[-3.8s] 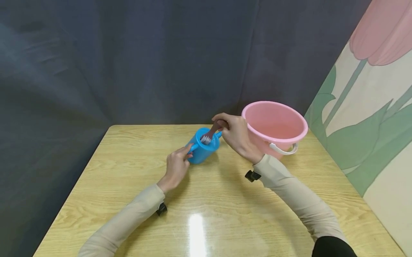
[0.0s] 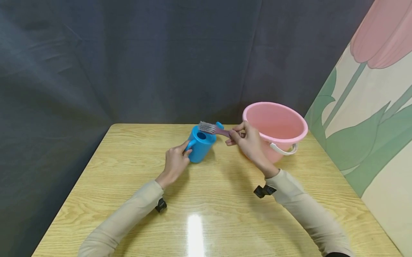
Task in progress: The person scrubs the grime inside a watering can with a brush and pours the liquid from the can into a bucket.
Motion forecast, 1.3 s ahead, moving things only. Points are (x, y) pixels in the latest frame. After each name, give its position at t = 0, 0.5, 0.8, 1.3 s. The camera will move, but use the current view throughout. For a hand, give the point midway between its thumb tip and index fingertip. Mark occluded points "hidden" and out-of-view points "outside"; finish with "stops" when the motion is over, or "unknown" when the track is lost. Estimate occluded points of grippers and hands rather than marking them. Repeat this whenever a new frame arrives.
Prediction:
right hand: (236, 131) (236, 137) (235, 139) (233, 141)

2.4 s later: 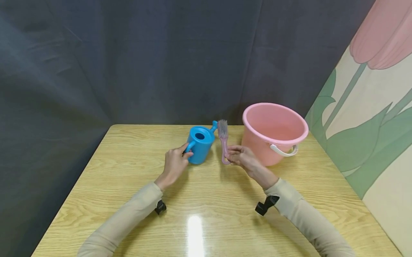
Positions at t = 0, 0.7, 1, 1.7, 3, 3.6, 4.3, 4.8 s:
blue watering can: hidden (200, 145) (200, 145) (200, 146) (200, 146) (200, 144) (201, 136) (202, 135)
mauve scrub brush: hidden (225, 148) (225, 151) (228, 156) stops

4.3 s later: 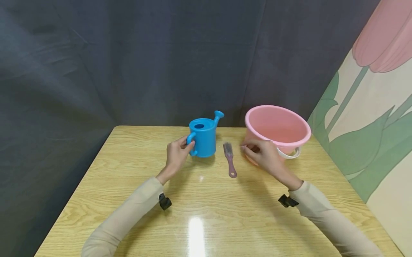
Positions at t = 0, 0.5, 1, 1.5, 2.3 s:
blue watering can: (203, 138) (205, 136) (204, 134) (208, 132) (221, 123)
left hand: (198, 139) (199, 138) (199, 136) (204, 133) (218, 126)
right hand: (247, 147) (262, 135) (278, 129) (288, 131) (294, 133)

